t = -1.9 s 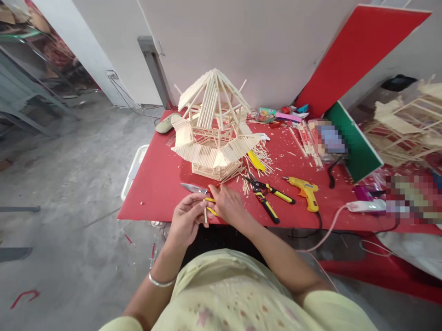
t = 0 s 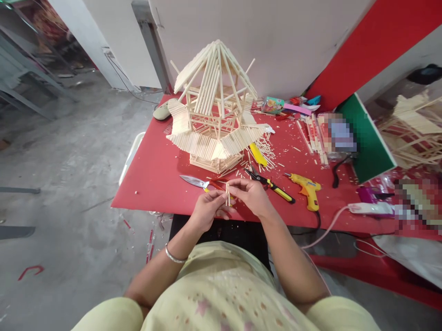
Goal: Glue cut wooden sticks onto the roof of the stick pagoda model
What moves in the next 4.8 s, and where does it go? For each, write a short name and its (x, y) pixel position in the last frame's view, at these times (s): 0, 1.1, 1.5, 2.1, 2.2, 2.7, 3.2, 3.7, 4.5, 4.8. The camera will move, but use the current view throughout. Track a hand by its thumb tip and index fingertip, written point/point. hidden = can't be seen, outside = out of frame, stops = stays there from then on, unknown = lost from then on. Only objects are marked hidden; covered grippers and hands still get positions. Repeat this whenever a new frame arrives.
short wooden stick: (227, 195) (229, 196) (230, 194) (247, 185) (254, 181) (260, 163) stops
short wooden stick: (229, 198) (231, 197) (242, 178) hidden hidden hidden hidden hidden hidden hidden
left hand: (229, 194)/(230, 197) (232, 195)/(233, 198) (234, 195)/(233, 198) (251, 186)/(248, 190) (259, 180)/(256, 185) (264, 159)/(261, 164) (264, 161)/(261, 166) stops
right hand: (229, 188)/(227, 186) (232, 187)/(231, 186) (242, 170)/(241, 169) (274, 159)/(271, 159) (268, 159)/(264, 158) (276, 160)/(273, 160) (274, 159)/(271, 161) (270, 161)/(268, 163) (266, 151)/(265, 154) (251, 148)/(257, 145)

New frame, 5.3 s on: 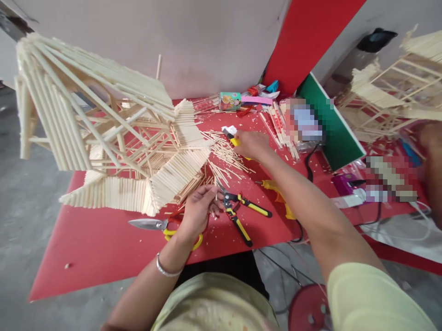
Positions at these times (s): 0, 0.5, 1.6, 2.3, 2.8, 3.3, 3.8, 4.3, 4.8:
short wooden stick: (215, 187) (217, 186) (217, 183) (218, 184) (216, 188) (206, 209) (181, 240) (179, 241) (181, 236)
yellow-handled cutter: (235, 143) (245, 148) stops
left hand: (219, 188)/(219, 190) (219, 187)/(219, 189) (219, 188)/(220, 189) (220, 188)/(221, 190) (218, 189)/(219, 191) (208, 215)/(209, 209) (183, 249)/(188, 247) (180, 249)/(185, 247) (181, 243)/(186, 243)
right hand: (236, 148)/(236, 139) (206, 144)/(205, 142) (226, 137)/(222, 136) (221, 136)/(218, 135) (239, 158)/(237, 158) (226, 243)/(220, 233) (214, 264)/(205, 254) (229, 215)/(226, 208) (227, 188)/(224, 179)

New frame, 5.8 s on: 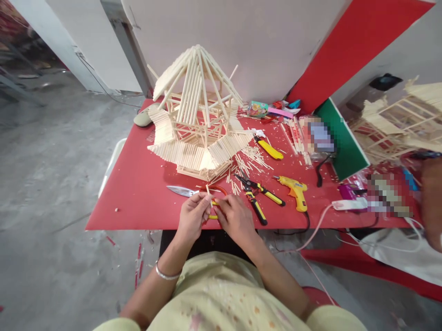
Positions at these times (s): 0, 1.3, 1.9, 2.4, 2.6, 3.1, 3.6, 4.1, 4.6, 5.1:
short wooden stick: (208, 193) (206, 199) (216, 197) (219, 194) (219, 194) (212, 195) (214, 196) (215, 196) (215, 197) (204, 195)
short wooden stick: hidden hidden (234, 192) (222, 201) (222, 199) (227, 191) (218, 203) (217, 201) (219, 201) (227, 189)
left hand: (210, 196)/(210, 199) (207, 202)/(208, 202) (219, 200)/(219, 202) (221, 197)/(222, 197) (220, 196)/(222, 198) (213, 197)/(214, 198) (215, 196)/(217, 198) (216, 198)/(218, 197) (216, 199)/(218, 199) (206, 198)/(208, 198)
right hand: (217, 209)/(215, 201) (215, 206)/(214, 199) (240, 191)/(237, 191) (223, 203)/(220, 197) (227, 202)/(224, 196) (232, 193)/(228, 190) (221, 202)/(219, 195) (219, 203)/(218, 196) (221, 202)/(221, 194) (229, 189)/(226, 185)

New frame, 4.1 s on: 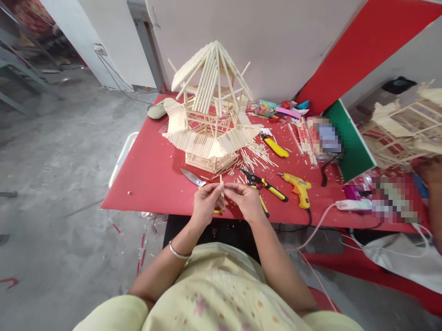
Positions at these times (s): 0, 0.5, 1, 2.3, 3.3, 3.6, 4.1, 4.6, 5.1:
short wooden stick: (221, 185) (221, 185) (210, 183) (207, 183) (205, 162) (215, 120) (220, 102) (214, 101) (213, 100)
short wooden stick: (223, 189) (224, 190) (232, 181) hidden hidden hidden hidden hidden hidden
left hand: (222, 186)/(224, 187) (222, 186)/(223, 188) (213, 185)/(215, 187) (210, 189)/(212, 187) (208, 162)/(210, 158) (217, 123)/(214, 121) (210, 112)/(204, 111) (201, 105)/(204, 106) (207, 107)/(203, 108)
right hand: (225, 190)/(224, 185) (227, 190)/(226, 184) (234, 180)/(231, 178) (216, 200)/(214, 190) (223, 191)/(219, 184) (243, 118)/(234, 116) (219, 85)/(216, 87) (213, 84)/(212, 90) (214, 84)/(212, 90)

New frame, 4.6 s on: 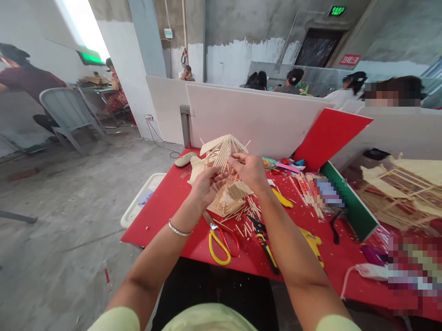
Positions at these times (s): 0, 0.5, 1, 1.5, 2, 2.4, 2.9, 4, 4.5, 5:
short wooden stick: (228, 165) (228, 165) (228, 165) (230, 186) (222, 241) (226, 247) (224, 243) (225, 245) (224, 248) (226, 250)
black and yellow pliers: (262, 236) (262, 236) (262, 236) (262, 236) (262, 236) (264, 239) (279, 251) (240, 259) (237, 263) (239, 264)
left hand: (220, 167)/(221, 167) (223, 169)/(220, 169) (225, 168)/(223, 168) (228, 196)/(224, 190) (224, 242)/(225, 241) (229, 245)/(229, 245) (229, 244)/(229, 240) (232, 247)/(231, 242) (230, 251)/(230, 251) (233, 251)/(231, 248)
right hand: (228, 158)/(227, 159) (229, 158)/(227, 159) (229, 157)/(227, 158) (236, 177)/(235, 175) (229, 238)/(223, 238) (263, 249)/(278, 235) (278, 246)/(266, 244) (241, 282)/(244, 248) (236, 285)/(239, 256) (240, 288)/(239, 257)

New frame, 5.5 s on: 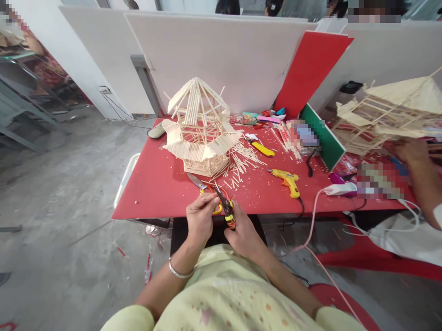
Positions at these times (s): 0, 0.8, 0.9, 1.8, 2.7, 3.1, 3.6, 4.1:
short wooden stick: (213, 199) (210, 198) (211, 198) (219, 196) (222, 178) (202, 132) (200, 114) (201, 113)
black and yellow pliers: (228, 209) (226, 210) (226, 210) (247, 192) stops
left hand: (219, 199)/(216, 196) (217, 200)/(213, 197) (217, 200)/(214, 198) (220, 199)/(217, 193) (226, 175)/(225, 179) (206, 126)/(203, 131) (203, 118)/(199, 125) (202, 117)/(197, 123)
right hand: (230, 228)/(224, 203) (229, 228)/(223, 203) (229, 229)/(224, 203) (244, 205)/(252, 187) (288, 178)/(291, 172) (261, 153)/(256, 149) (203, 101)/(205, 102) (201, 99)/(203, 103)

